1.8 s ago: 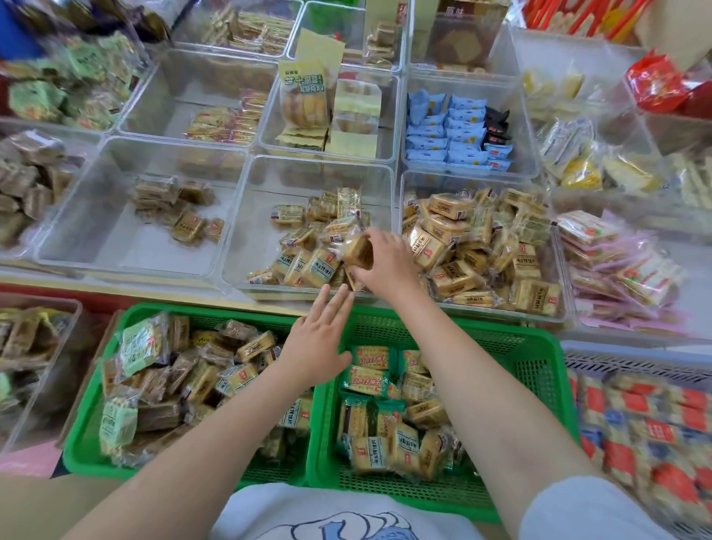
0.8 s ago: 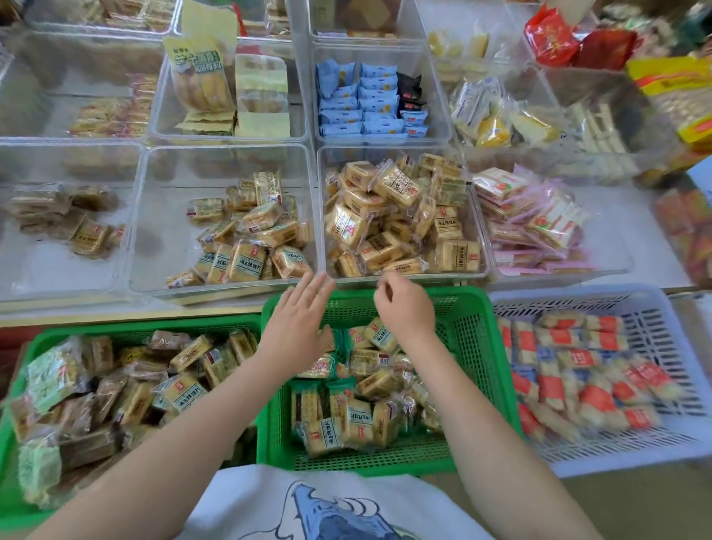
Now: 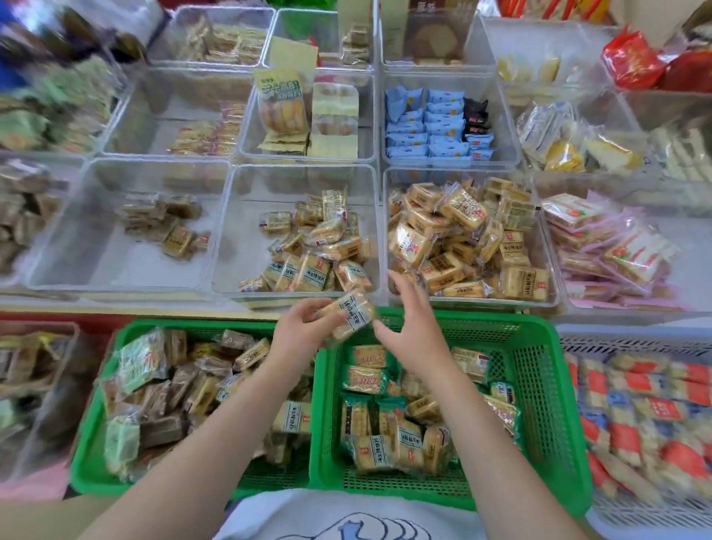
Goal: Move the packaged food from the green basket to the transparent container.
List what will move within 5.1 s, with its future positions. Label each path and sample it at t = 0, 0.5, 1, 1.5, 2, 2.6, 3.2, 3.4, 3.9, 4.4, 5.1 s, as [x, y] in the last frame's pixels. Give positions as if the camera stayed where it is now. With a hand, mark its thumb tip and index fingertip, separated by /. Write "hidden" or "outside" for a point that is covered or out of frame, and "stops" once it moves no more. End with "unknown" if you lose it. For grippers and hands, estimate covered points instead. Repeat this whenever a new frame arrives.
tan biscuit packet with pale blue label: [347, 315] [330, 269] [326, 270] [326, 270] [326, 270] hidden hidden hidden hidden hidden hidden
tan biscuit packet with pale blue label: hidden hidden [416, 385] [409, 358] [371, 333] [326, 277] stops
tan biscuit packet with pale blue label: hidden hidden [400, 402] [400, 402] [400, 402] [400, 402] [408, 372] [408, 349] [360, 246] stops
left hand: [347, 310]/[336, 301] [312, 275]/[318, 253] [346, 346]/[344, 295] [349, 350]/[345, 295] [367, 327]/[357, 298] [316, 277]/[309, 238] [352, 343]/[350, 291] [352, 341]/[348, 289] [348, 347]/[347, 293] [378, 346]/[378, 294] [412, 409]/[418, 381]
right hand: [373, 320]/[385, 269] [375, 325]/[374, 287] [426, 354]/[430, 344] [403, 359]/[412, 347] [380, 314]/[363, 324] [387, 316]/[381, 292] [398, 382]/[412, 366] [421, 349]/[399, 350] [360, 255]/[359, 260] [438, 355]/[436, 353] [455, 453]/[477, 405]

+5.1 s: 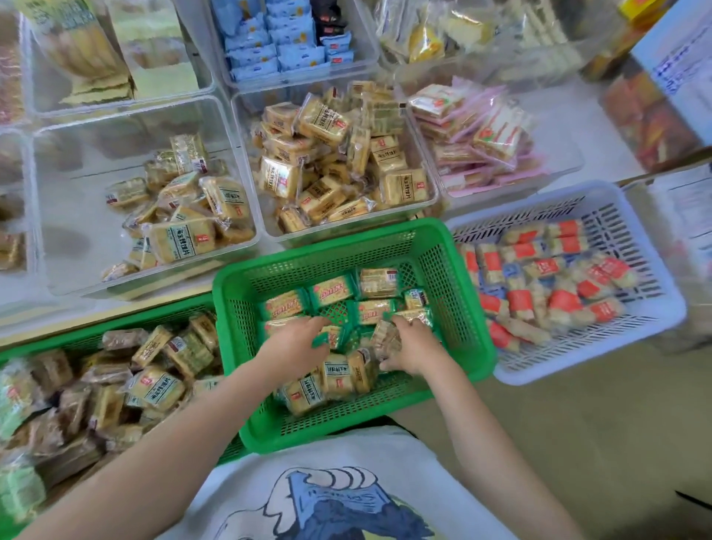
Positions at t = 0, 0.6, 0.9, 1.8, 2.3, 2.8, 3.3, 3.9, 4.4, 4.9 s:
tan biscuit packet with pale blue label: [386, 340] [312, 277] [182, 257] [105, 242] [105, 242] [105, 242] hidden hidden hidden hidden
tan biscuit packet with pale blue label: [337, 375] [337, 375] [337, 375] hidden hidden [294, 314] [93, 243] [99, 250] stops
tan biscuit packet with pale blue label: [303, 393] [303, 393] [303, 393] [303, 393] [303, 393] [303, 393] [303, 393] [303, 393] [279, 348] [120, 249]
left hand: [326, 341]/[328, 314] [299, 289]/[295, 279] [176, 265]/[171, 260] [204, 351]/[213, 340] [261, 357]/[269, 345] [288, 334]/[275, 312] [67, 263]/[49, 249] [189, 356]/[200, 344] [234, 367]/[235, 357] [97, 276]/[81, 272]
right hand: [380, 365]/[393, 315] [324, 263]/[297, 268] [230, 248]/[229, 242] [315, 388]/[331, 348] [326, 403]/[311, 352] [302, 286]/[294, 342] [237, 289]/[241, 250] [286, 364]/[292, 363] [273, 362]/[284, 351] [240, 278]/[245, 233]

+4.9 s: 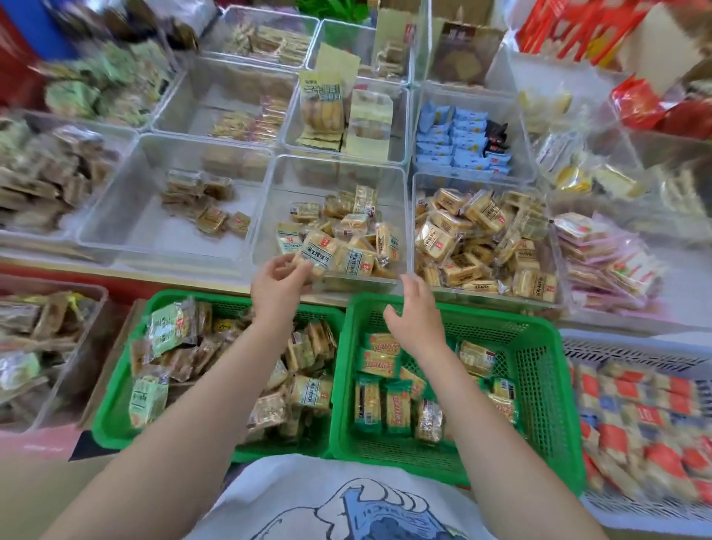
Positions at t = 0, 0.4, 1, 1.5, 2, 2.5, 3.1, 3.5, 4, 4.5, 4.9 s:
tan biscuit packet with pale blue label: [318, 252] [310, 240] [310, 240] [310, 240] [310, 240] hidden hidden hidden hidden hidden hidden
tan biscuit packet with pale blue label: [429, 421] [429, 421] [427, 425] [437, 381] [361, 288] [320, 239] [320, 252] stops
tan biscuit packet with pale blue label: [470, 412] [470, 412] [470, 412] [470, 412] [470, 412] [470, 412] [470, 412] [470, 412] [439, 412] [421, 342] [333, 223]
left hand: [311, 265]/[297, 258] [314, 287]/[314, 274] [383, 382]/[393, 378] [420, 378]/[420, 394] [358, 296]/[346, 288] [311, 251]/[298, 239] [433, 383]/[435, 387] [444, 397]/[451, 400] [412, 393]/[421, 396] [414, 351]/[404, 343] [334, 234]/[327, 212]
right hand: [389, 306]/[403, 274] [396, 309]/[401, 280] [415, 441]/[428, 400] [446, 371]/[449, 364] [404, 296]/[413, 268] [389, 308]/[394, 273] [494, 417]/[499, 390] [476, 435]/[464, 379] [420, 427]/[420, 394] [430, 313]/[409, 333] [388, 294]/[401, 272]

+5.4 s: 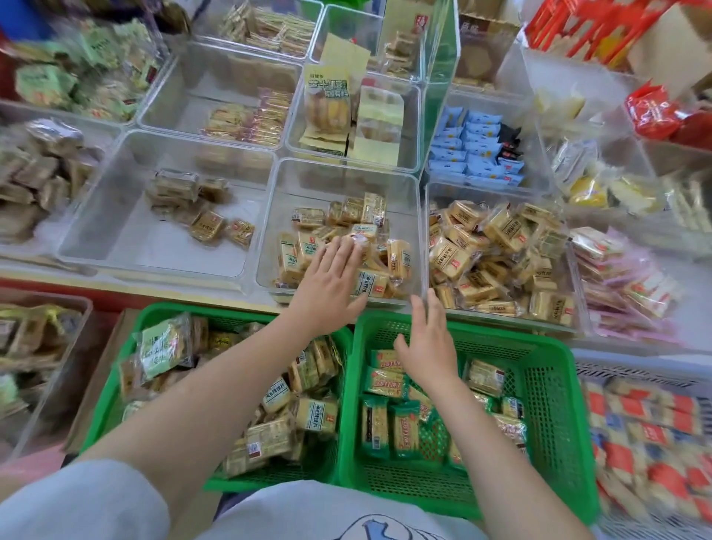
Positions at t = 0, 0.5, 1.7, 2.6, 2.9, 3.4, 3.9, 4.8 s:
tan biscuit packet with pale blue label: hidden hidden [433, 362] [329, 265] [327, 242] [357, 233] stops
tan biscuit packet with pale blue label: [486, 377] [486, 377] [486, 377] [486, 377] [486, 377] [486, 377] [485, 376] [437, 369]
left hand: [367, 290]/[356, 243] [455, 385]/[454, 355] [429, 368]/[425, 356] [303, 281]/[265, 233] [304, 283]/[266, 234] [308, 285]/[277, 242] [422, 395]/[419, 377] [450, 359]/[436, 347]
right hand: [400, 333]/[416, 295] [466, 404]/[461, 390] [445, 327]/[429, 367] [317, 284]/[343, 235] [319, 259]/[337, 210] [328, 294]/[326, 291] [475, 401]/[481, 384] [469, 351]/[440, 374]

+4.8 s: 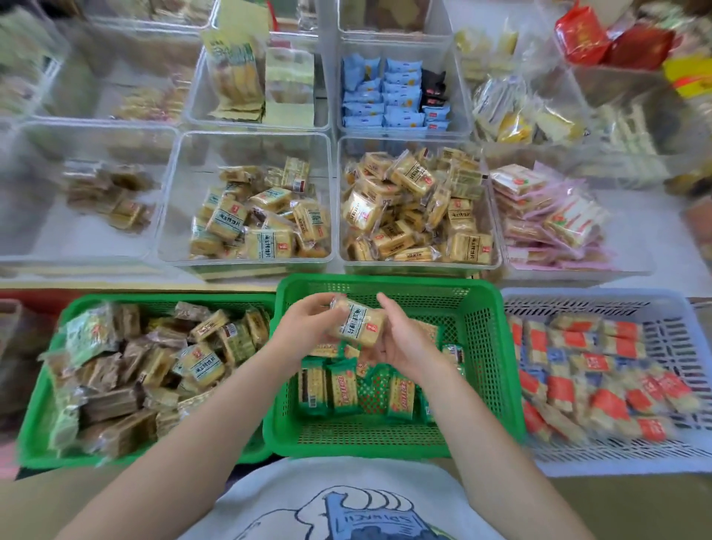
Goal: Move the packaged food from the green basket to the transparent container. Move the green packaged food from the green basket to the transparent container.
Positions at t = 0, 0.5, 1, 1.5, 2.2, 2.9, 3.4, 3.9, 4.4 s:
tan biscuit packet with pale blue label: [357, 323] [255, 214] [245, 207] stops
tan biscuit packet with pale blue label: [201, 410] [201, 410] [201, 410] [200, 408] [123, 350] [178, 218] [172, 228] stops
brown biscuit packet: hidden hidden hidden hidden hidden [132, 315] [132, 315] [167, 315] [83, 322]
left hand: [350, 308]/[344, 300] [184, 264]/[163, 225] [191, 299]/[166, 240] [147, 364]/[147, 327] [96, 342]/[112, 329] [53, 293]/[32, 242] [48, 298]/[34, 252] [40, 368]/[50, 335] [48, 318]/[67, 302]
right hand: [374, 299]/[349, 325] [241, 218]/[262, 217] [237, 210]/[242, 202] [212, 410]/[205, 372] [140, 342]/[116, 361] [176, 227]/[189, 233] [148, 280]/[146, 274] [149, 336]/[167, 326] [100, 322]/[107, 316]

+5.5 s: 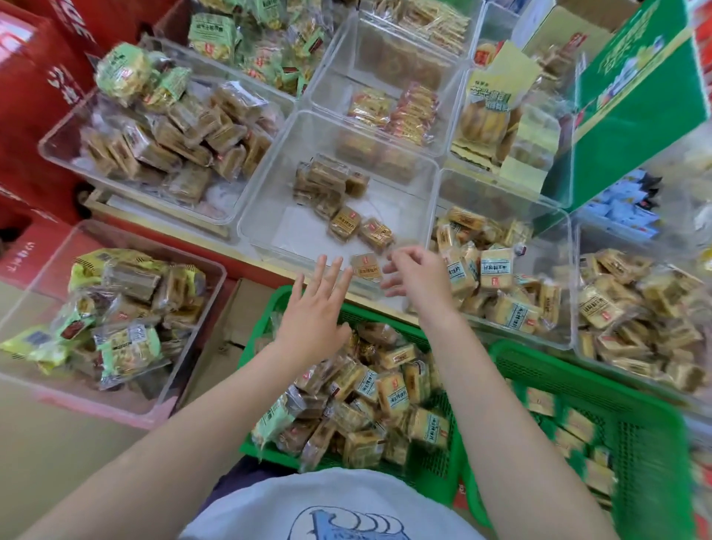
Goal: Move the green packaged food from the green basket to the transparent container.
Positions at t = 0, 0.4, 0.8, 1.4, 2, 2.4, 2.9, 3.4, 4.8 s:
brown biscuit packet: [378, 334] [372, 336] [371, 339] [372, 281] [364, 268] [364, 268] [364, 268] [364, 268] hidden
brown biscuit packet: hidden hidden hidden hidden [314, 377] [308, 379] [324, 378] [345, 330] [368, 254]
left hand: [347, 316]/[346, 261] [337, 320]/[345, 265] [357, 355]/[368, 301] [330, 286]/[335, 295] [293, 358]/[293, 335] [295, 390]/[295, 343] [295, 386]/[293, 344] [340, 323]/[334, 311] [284, 361]/[285, 318]
right hand: [395, 257]/[387, 261] [379, 345]/[387, 323] [387, 332]/[377, 335] [384, 283]/[379, 288] [379, 285]/[375, 281] [319, 368]/[340, 360] [338, 376]/[348, 369] [334, 352]/[359, 323] [343, 356]/[351, 353]

